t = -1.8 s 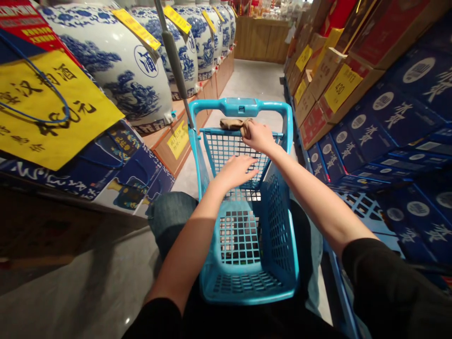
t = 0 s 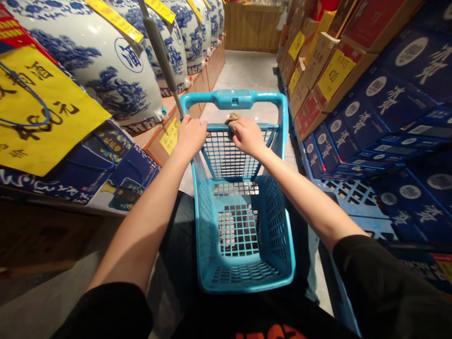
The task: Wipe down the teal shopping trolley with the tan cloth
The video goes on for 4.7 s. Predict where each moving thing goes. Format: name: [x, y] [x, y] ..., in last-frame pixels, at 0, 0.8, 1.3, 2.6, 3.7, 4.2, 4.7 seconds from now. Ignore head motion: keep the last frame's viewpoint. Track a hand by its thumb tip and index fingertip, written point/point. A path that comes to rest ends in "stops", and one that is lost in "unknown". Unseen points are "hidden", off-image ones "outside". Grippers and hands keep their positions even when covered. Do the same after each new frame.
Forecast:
tan cloth: [232, 121] [245, 124] [220, 122] [247, 134] [214, 119] [229, 124] [230, 124]
right hand: [234, 136]/[229, 132] [245, 129]/[241, 128] [224, 137]/[216, 130] [253, 133]/[248, 127] [223, 140]/[214, 134] [230, 141]/[220, 137] [237, 139]/[227, 137]

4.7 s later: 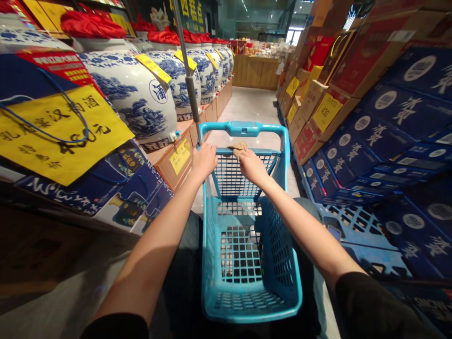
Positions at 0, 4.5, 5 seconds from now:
teal shopping trolley: [247, 217] [275, 166] [280, 170]
tan cloth: [239, 148] [248, 151] [276, 119]
left hand: [214, 156]/[219, 149] [236, 145]/[236, 127] unknown
right hand: [244, 161]/[235, 158] [252, 161]/[242, 161] [274, 135]/[262, 127]

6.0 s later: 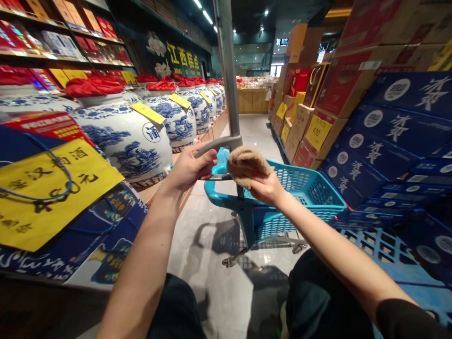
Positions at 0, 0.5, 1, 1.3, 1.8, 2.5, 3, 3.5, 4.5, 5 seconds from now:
teal shopping trolley: [272, 209] [269, 207] [270, 203] [268, 201] [272, 200] [265, 192] [258, 181] [257, 180] [259, 184] [261, 182]
tan cloth: [246, 165] [246, 172] [246, 178] [249, 188] [251, 176] [241, 172] [240, 163] [238, 171] [244, 170] [238, 182]
left hand: [225, 155]/[227, 152] [215, 149]/[220, 143] [206, 154]/[209, 143] [207, 152]/[210, 142] [211, 150]/[212, 138] [201, 131]/[202, 133] [203, 130]/[203, 130] [202, 130]/[204, 130] [201, 132]/[202, 127] [204, 133]/[207, 132]

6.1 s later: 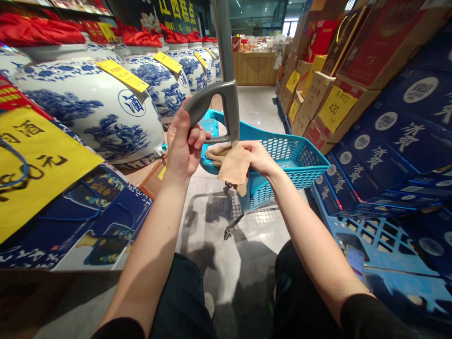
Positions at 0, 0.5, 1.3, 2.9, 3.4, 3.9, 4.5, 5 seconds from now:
tan cloth: [233, 164] [244, 166] [234, 162] [240, 158] [241, 163] [241, 168] [239, 164] [240, 172]
left hand: [184, 100]/[190, 95] [186, 103]/[192, 100] [176, 118]/[198, 124] [182, 113]/[197, 134] [179, 116]/[197, 133] [177, 115]/[197, 132] [177, 113]/[196, 135] [179, 111]/[196, 138]
right hand: [228, 155]/[225, 154] [239, 156]/[236, 157] [231, 153]/[226, 148] [228, 150]/[228, 149] unknown

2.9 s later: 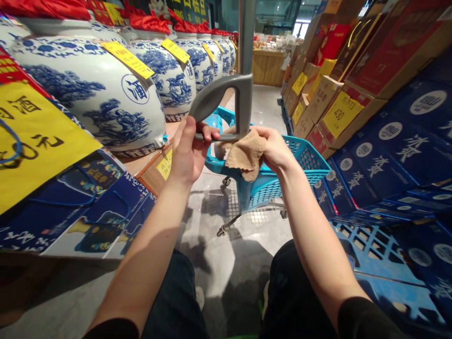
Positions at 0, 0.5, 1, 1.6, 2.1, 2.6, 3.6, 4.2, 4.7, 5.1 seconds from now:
tan cloth: [245, 154] [245, 160] [244, 165] [243, 161] [243, 169] [244, 163] [243, 168] [245, 160] [246, 168] [244, 170]
left hand: [191, 101]/[204, 126] [187, 104]/[204, 125] [186, 102]/[204, 123] [186, 100]/[203, 126] [189, 99]/[202, 129] [185, 99]/[206, 126] [189, 100]/[204, 131] [190, 100]/[204, 128] [193, 108]/[204, 135] [188, 99]/[203, 133]

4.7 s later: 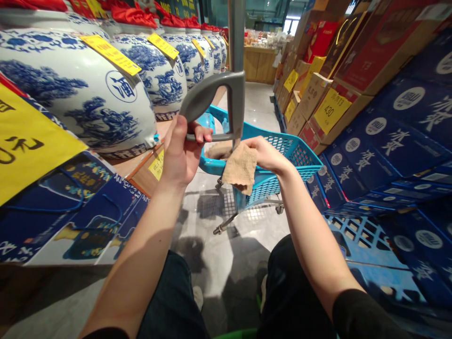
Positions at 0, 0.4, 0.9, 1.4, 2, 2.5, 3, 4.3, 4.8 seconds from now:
tan cloth: [239, 166] [238, 168] [237, 170] [243, 162] [246, 167] [241, 155] [237, 166] [226, 169] [236, 172]
left hand: [181, 105]/[195, 134] [176, 97]/[194, 131] [179, 97]/[194, 130] [176, 99]/[194, 128] [180, 98]/[194, 129] [182, 98]/[195, 128] [180, 96]/[196, 128] stops
right hand: [233, 156]/[237, 160] [239, 157]/[244, 163] [246, 158]/[243, 163] [244, 155]/[247, 161] [240, 159]/[243, 162] [237, 146]/[241, 149] [233, 155]/[235, 158] [225, 157]/[230, 157] [228, 163]/[234, 162]

